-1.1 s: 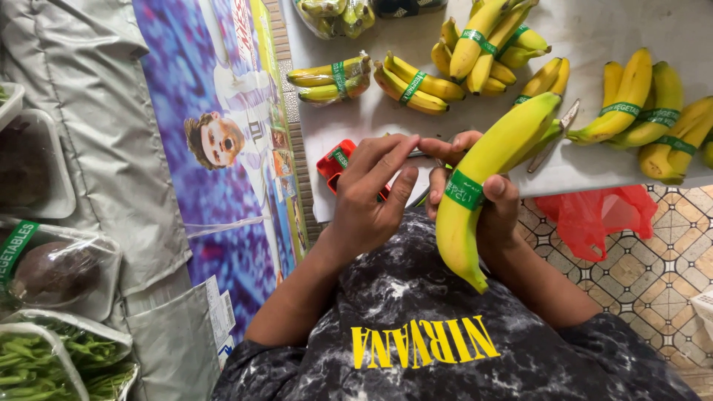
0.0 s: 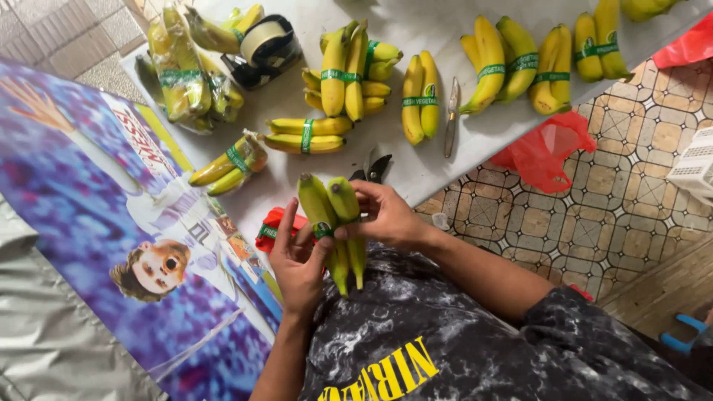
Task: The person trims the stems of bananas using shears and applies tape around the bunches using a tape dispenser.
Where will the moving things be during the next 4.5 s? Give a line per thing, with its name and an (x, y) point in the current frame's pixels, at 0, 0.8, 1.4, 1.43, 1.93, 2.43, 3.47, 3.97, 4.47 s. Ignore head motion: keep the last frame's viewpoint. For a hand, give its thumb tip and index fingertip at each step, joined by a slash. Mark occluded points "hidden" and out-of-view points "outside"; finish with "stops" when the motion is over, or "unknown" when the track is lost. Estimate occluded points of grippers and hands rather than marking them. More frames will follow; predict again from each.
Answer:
yellow-green banana pair with green tape: (334, 228) (479, 59) (475, 64) (475, 64) (475, 64) (475, 64) hidden hidden hidden
left hand: (332, 240)/(290, 200) (263, 250)/(253, 233) (261, 265)/(266, 263) (262, 264)/(267, 263) (301, 302)/(298, 309) (391, 333)/(394, 336) outside unknown
right hand: (333, 236)/(328, 194) (461, 57)/(490, 47) (406, 178)/(406, 181) (400, 191)/(400, 194) (357, 243)/(355, 242) (426, 257)/(416, 245) (397, 268)/(388, 259) (239, 179)/(196, 137) (236, 179)/(217, 158)

